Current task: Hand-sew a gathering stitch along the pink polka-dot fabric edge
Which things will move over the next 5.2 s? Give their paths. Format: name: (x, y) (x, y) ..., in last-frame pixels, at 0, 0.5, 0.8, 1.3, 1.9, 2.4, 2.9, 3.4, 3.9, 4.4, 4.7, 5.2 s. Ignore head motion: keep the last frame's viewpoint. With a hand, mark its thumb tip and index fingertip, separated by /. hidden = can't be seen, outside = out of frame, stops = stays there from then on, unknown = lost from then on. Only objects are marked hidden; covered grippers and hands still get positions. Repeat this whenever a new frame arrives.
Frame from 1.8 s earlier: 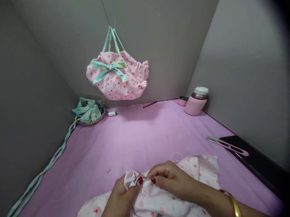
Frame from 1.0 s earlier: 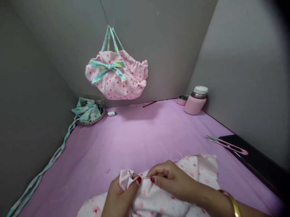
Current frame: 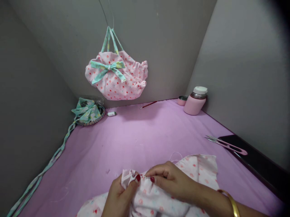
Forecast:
pink polka-dot fabric piece: (158, 199) (157, 200) (157, 201) (157, 200) (158, 200) (158, 199) (158, 199) (157, 202) (155, 209) (160, 209) (161, 207) (162, 208)
sewing needle with thread: (144, 176) (144, 178) (144, 180) (144, 176) (144, 178) (144, 175) (144, 176) (145, 177) (143, 174) (147, 176) (150, 175) (149, 175)
left hand: (141, 176)/(140, 185) (143, 179)/(144, 185) (143, 179)/(145, 183) (141, 175)/(138, 181) (143, 179)/(137, 192) (140, 174)/(138, 185) (142, 177)/(143, 183) (144, 176)/(144, 185) (145, 179)/(143, 186) (151, 182)/(145, 191) (152, 182)/(147, 192) (151, 184)/(147, 192)
right hand: (150, 179)/(141, 178) (150, 182)/(140, 181) (151, 183)/(141, 184) (150, 179)/(142, 179) (151, 180)/(142, 181) (150, 179)/(142, 179) (149, 179)/(142, 180) (149, 178)/(146, 183) (145, 181)/(145, 181) (146, 178)/(149, 185) (149, 170)/(154, 178) (146, 170)/(151, 178)

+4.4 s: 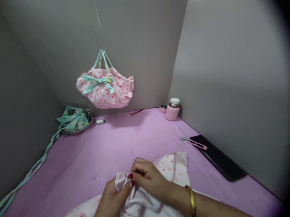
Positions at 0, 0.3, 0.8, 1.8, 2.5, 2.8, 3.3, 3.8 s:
pink polka-dot fabric piece: (141, 200) (142, 198) (143, 198) (149, 190) (149, 190) (149, 190) (148, 191) (143, 194)
sewing needle with thread: (131, 173) (134, 171) (133, 172) (155, 135) (161, 130) (173, 124) (147, 148) (140, 173)
left hand: (134, 179)/(130, 188) (135, 178)/(131, 188) (134, 179)/(132, 188) (131, 176)/(132, 185) (133, 180)/(134, 186) (133, 181)/(133, 187) (132, 178)/(134, 186) (125, 175)/(125, 181)
right hand: (130, 174)/(133, 181) (132, 166)/(137, 174) (130, 167)/(135, 174) (160, 136)/(162, 135) (161, 131)/(162, 133) (174, 125)/(174, 126) (151, 149)/(149, 148) (143, 179)/(142, 183)

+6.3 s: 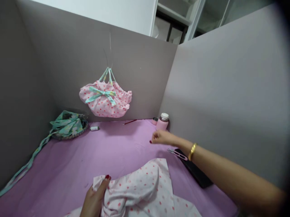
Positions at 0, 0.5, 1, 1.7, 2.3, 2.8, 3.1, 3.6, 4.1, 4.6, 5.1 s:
pink polka-dot fabric piece: (136, 193) (139, 199) (129, 204) (128, 196) (129, 197) (129, 194) (128, 194) stops
sewing needle with thread: (151, 139) (170, 161) (121, 180) (123, 177) (123, 178) (124, 170) (121, 176) (118, 180) stops
left hand: (113, 176)/(111, 183) (115, 178)/(113, 185) (116, 181)/(114, 189) (115, 179)/(113, 189) (118, 179)/(116, 186) (117, 179)/(113, 189) (115, 180)/(113, 190) (115, 178)/(113, 189) (114, 179)/(116, 182) (114, 178)/(116, 183) (114, 179)/(114, 190)
right hand: (149, 135)/(152, 136) (169, 165)/(177, 164) (121, 183)/(121, 185) (123, 182)/(125, 185) (123, 182)/(125, 186) (126, 172)/(126, 176) (125, 177)/(125, 182) (124, 180)/(122, 186) (125, 182)/(115, 183) (125, 183)/(117, 179) (125, 183)/(115, 183)

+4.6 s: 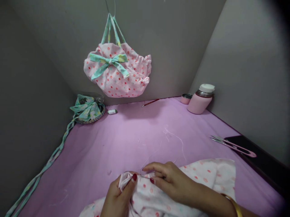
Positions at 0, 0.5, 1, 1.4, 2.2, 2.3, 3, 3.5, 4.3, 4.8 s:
left hand: (138, 175)/(141, 178) (138, 175)/(140, 185) (138, 175)/(138, 186) (140, 176)/(138, 187) (140, 176)/(139, 186) (141, 176)/(139, 186) (141, 177)/(140, 184) (138, 175)/(137, 184) (141, 178)/(140, 188) (139, 176)/(139, 182)
right hand: (153, 180)/(142, 173) (153, 181)/(140, 178) (153, 181)/(141, 185) (154, 182)/(144, 185) (150, 181)/(142, 182) (150, 181)/(142, 183) (150, 181)/(143, 184) (150, 180)/(145, 185) (152, 181)/(141, 183) (150, 179)/(142, 183)

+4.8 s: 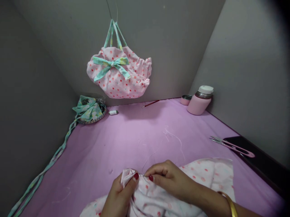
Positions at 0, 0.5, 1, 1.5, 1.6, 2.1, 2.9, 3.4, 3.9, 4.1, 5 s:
left hand: (139, 174)/(139, 181) (141, 176)/(140, 181) (139, 174)/(137, 181) (140, 176)/(139, 184) (140, 177)/(140, 184) (143, 178)/(142, 186) (140, 177)/(138, 184) (141, 177)/(140, 186) (140, 174)/(137, 181) (140, 176)/(137, 185) (139, 174)/(137, 184)

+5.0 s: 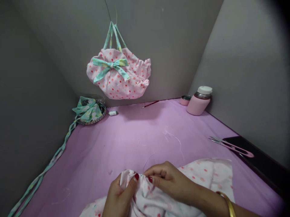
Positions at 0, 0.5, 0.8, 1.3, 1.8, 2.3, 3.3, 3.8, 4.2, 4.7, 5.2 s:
pink polka-dot fabric piece: (159, 201) (159, 201) (159, 201) (159, 201) (159, 201) (159, 202) (159, 201) (159, 203) (158, 208) outside outside
sewing needle with thread: (142, 174) (142, 176) (142, 177) (143, 176) (143, 176) (143, 176) (143, 178) (144, 178) (144, 178) (145, 179) (149, 193)
left hand: (139, 175)/(137, 185) (140, 177)/(138, 186) (139, 178)/(138, 186) (139, 177)/(139, 184) (138, 176)/(137, 183) (141, 179)/(139, 191) (139, 177)/(140, 184) (144, 180)/(144, 188) (143, 177)/(141, 186) (145, 178)/(142, 184) (150, 185)/(145, 197)
right hand: (149, 181)/(139, 180) (149, 182)/(139, 180) (149, 182)/(138, 182) (148, 181)/(142, 183) (149, 181)/(141, 181) (150, 181)/(140, 182) (149, 182)/(141, 182) (149, 183)/(143, 186) (148, 181)/(147, 186) (146, 179)/(143, 173) (158, 207)/(150, 209)

